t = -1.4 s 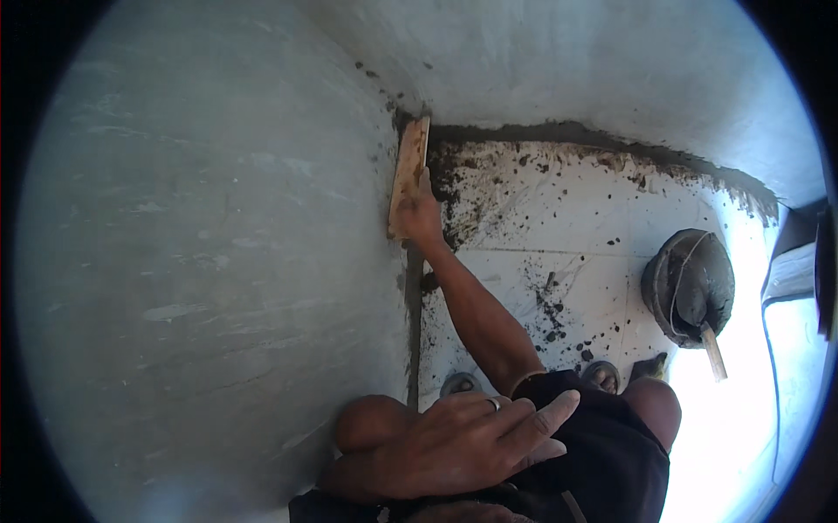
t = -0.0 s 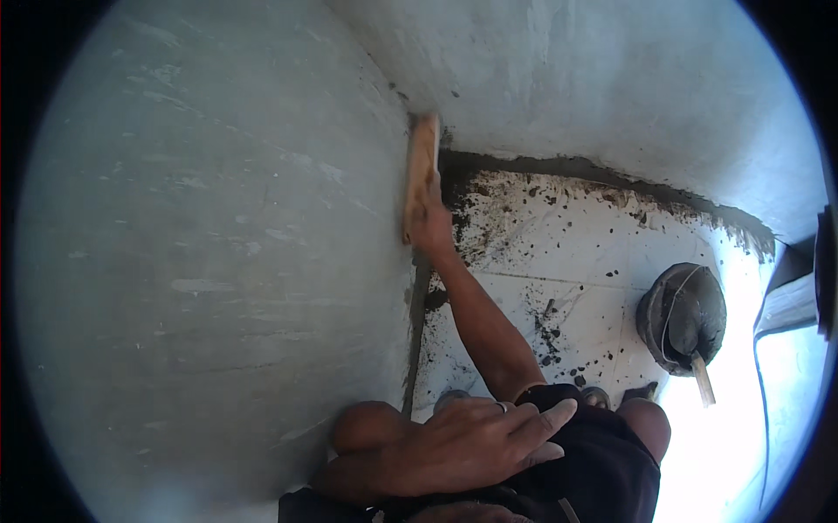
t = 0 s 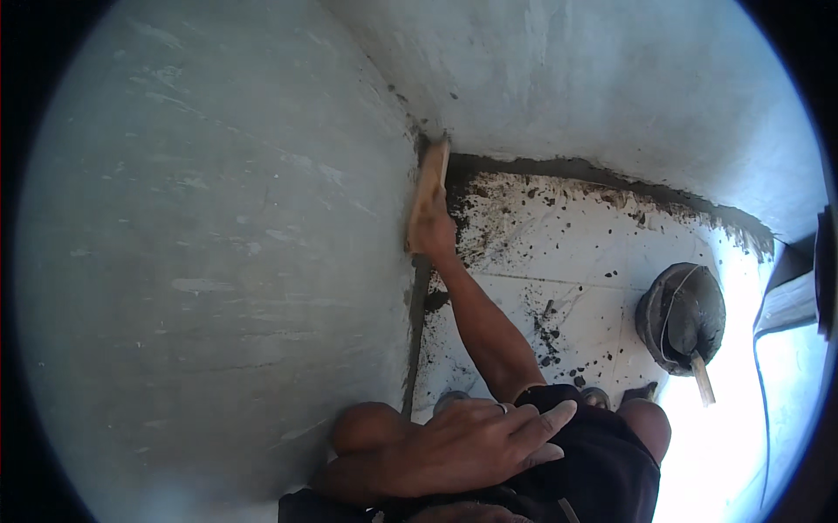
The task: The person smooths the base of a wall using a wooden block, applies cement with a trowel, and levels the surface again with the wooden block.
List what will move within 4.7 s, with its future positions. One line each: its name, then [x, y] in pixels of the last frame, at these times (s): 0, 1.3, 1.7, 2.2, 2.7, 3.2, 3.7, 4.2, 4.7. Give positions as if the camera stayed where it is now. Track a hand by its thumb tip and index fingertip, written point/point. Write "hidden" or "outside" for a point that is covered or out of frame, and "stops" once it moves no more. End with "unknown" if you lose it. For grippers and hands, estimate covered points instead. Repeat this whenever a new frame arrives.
wooden plastering float: [427, 195] [419, 187] [426, 189] [412, 181] [433, 211] [432, 203] [422, 214] [421, 210] [435, 204]
left hand: [551, 457]/[570, 392] [545, 454]/[565, 383] [546, 458]/[565, 392] [552, 475]/[576, 414] [549, 469]/[570, 406] [549, 456]/[567, 389] [546, 453]/[567, 381] [541, 450]/[564, 379] [542, 446]/[565, 376]
right hand: [415, 206]/[433, 168] [422, 216]/[441, 185] [422, 213]/[440, 182] [419, 217]/[439, 185] [425, 224]/[438, 194] [425, 223]/[441, 197] [423, 231]/[426, 231] [422, 223]/[426, 208] [429, 211]/[438, 196]

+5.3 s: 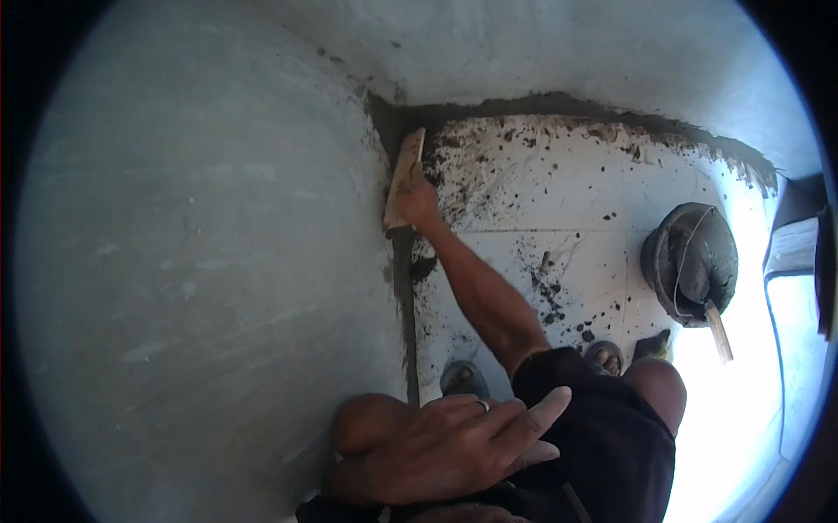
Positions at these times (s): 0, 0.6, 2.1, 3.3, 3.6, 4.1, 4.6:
wooden plastering float: [405, 179] [396, 173] [402, 182] [393, 181] [410, 210] stops
left hand: [547, 450]/[563, 369] [547, 456]/[565, 377] [545, 454]/[559, 373] [547, 452]/[562, 378] [551, 455]/[569, 381] [548, 448]/[562, 374] [542, 437]/[550, 357]
right hand: [399, 192]/[416, 163] [397, 187]/[413, 161] [399, 196]/[408, 175] [398, 195]/[406, 172] [405, 218]/[418, 191] [404, 202]/[418, 174] [407, 196]/[424, 168]

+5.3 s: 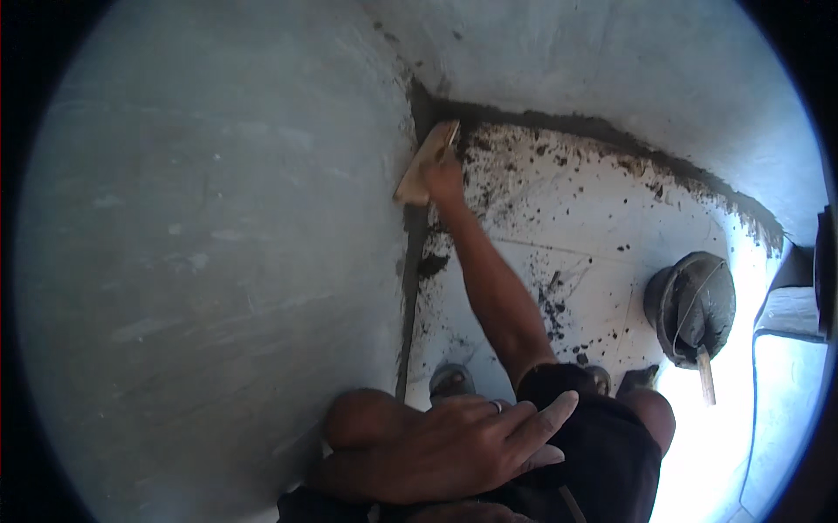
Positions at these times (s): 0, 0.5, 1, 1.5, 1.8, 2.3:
wooden plastering float: [427, 162] [426, 199] [434, 165] [437, 164] [433, 222] [436, 199]
left hand: [552, 464]/[578, 387] [555, 472]/[580, 400] [557, 466]/[578, 396] [559, 471]/[580, 404] stops
right hand: [426, 162]/[439, 145] [426, 201]/[441, 184] [428, 174]/[441, 152] [431, 177]/[443, 156] [430, 214]/[448, 189] [433, 201]/[444, 182]

